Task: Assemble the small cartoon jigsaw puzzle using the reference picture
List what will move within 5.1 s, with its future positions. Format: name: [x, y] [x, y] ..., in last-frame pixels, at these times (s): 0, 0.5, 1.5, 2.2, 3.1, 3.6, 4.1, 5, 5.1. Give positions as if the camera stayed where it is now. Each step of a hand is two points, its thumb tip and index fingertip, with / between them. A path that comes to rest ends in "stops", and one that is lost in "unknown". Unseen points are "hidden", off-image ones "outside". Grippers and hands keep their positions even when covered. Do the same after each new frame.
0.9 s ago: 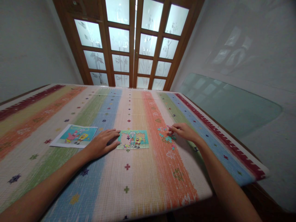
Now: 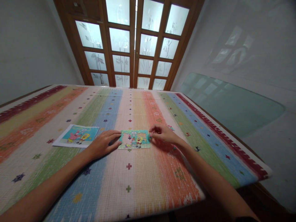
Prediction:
left hand: [121, 142]/[122, 138] [120, 143]/[122, 137] [119, 142]/[122, 140] [120, 139]/[121, 138] [126, 137]/[130, 136] [138, 147]/[142, 145] stops
right hand: [150, 135]/[150, 135] [146, 138]/[145, 138] [161, 125]/[159, 125] [174, 133]/[173, 134] [170, 129]/[169, 129] [178, 132]/[174, 133] [173, 139]/[169, 137] [173, 140]/[170, 140] [174, 140]/[170, 140]

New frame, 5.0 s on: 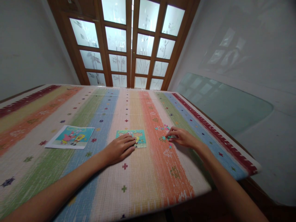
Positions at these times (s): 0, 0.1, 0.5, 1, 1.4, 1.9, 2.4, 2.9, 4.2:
small turquoise puzzle piece: [168, 138] [168, 138] [167, 136] [167, 136] [157, 129] [138, 132] [135, 134] [136, 134] hidden
right hand: [169, 140]/[166, 140] [170, 139]/[166, 140] [170, 138]/[167, 139] [167, 140]/[168, 140] [159, 132]/[158, 131] [138, 135]/[137, 133] [136, 134]/[136, 134] [137, 135]/[137, 135] [164, 130]/[161, 130]

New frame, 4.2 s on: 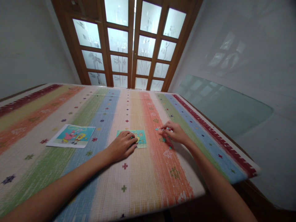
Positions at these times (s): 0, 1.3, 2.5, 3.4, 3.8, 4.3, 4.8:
small turquoise puzzle piece: hidden hidden [152, 132] [136, 133] [137, 135] [137, 134] hidden
left hand: [137, 145]/[139, 144] [135, 144]/[139, 136] [131, 142]/[133, 139] [131, 143]/[135, 141] [131, 143]/[137, 139] stops
right hand: [165, 130]/[161, 130] [188, 139]/[185, 139] [153, 133]/[152, 131] [138, 134]/[136, 134] [141, 137]/[137, 137] [144, 136]/[137, 136] [174, 128]/[168, 127]

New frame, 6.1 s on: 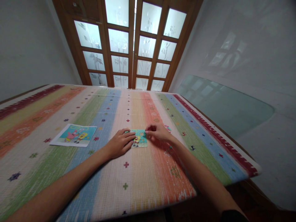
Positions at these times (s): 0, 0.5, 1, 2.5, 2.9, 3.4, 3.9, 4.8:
left hand: [133, 142]/[137, 138] [132, 142]/[138, 138] [133, 142]/[137, 138] [133, 142]/[137, 138] [133, 142]/[137, 138] [132, 142]/[138, 139] [133, 142]/[137, 138] [138, 139]/[141, 137]

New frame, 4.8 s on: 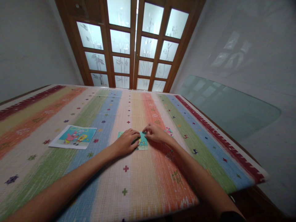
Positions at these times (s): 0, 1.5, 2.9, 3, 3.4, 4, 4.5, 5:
left hand: [139, 141]/[142, 139] [139, 144]/[142, 139] [137, 145]/[145, 140] [138, 145]/[145, 140] [139, 143]/[142, 137] [139, 140]/[139, 136] [139, 135]/[139, 138] [135, 137]/[134, 140]
right hand: [146, 136]/[142, 134] [143, 133]/[141, 132] [145, 135]/[142, 138] [145, 135]/[143, 137] [146, 133]/[142, 133] [143, 134]/[142, 131] [140, 131]/[139, 130] [143, 133]/[140, 132]

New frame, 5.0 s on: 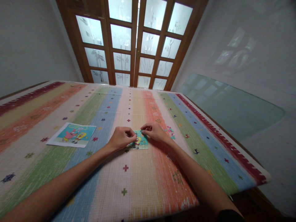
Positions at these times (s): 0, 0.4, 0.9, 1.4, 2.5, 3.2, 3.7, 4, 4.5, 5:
left hand: [135, 136]/[134, 139] [135, 134]/[136, 134] [137, 133]/[138, 132] [137, 134]/[139, 134] [138, 139]/[143, 138] [138, 141]/[143, 139] [135, 132]/[140, 131] [120, 130]/[124, 125] [118, 146]/[121, 132] [121, 150]/[125, 134]
right hand: [143, 132]/[141, 131] [143, 132]/[141, 132] [143, 132]/[142, 132] [146, 133]/[144, 133] [146, 135]/[144, 135] [144, 135]/[144, 135] [149, 129]/[146, 128] [145, 141]/[140, 134] [134, 145]/[133, 134] [138, 148]/[135, 136]

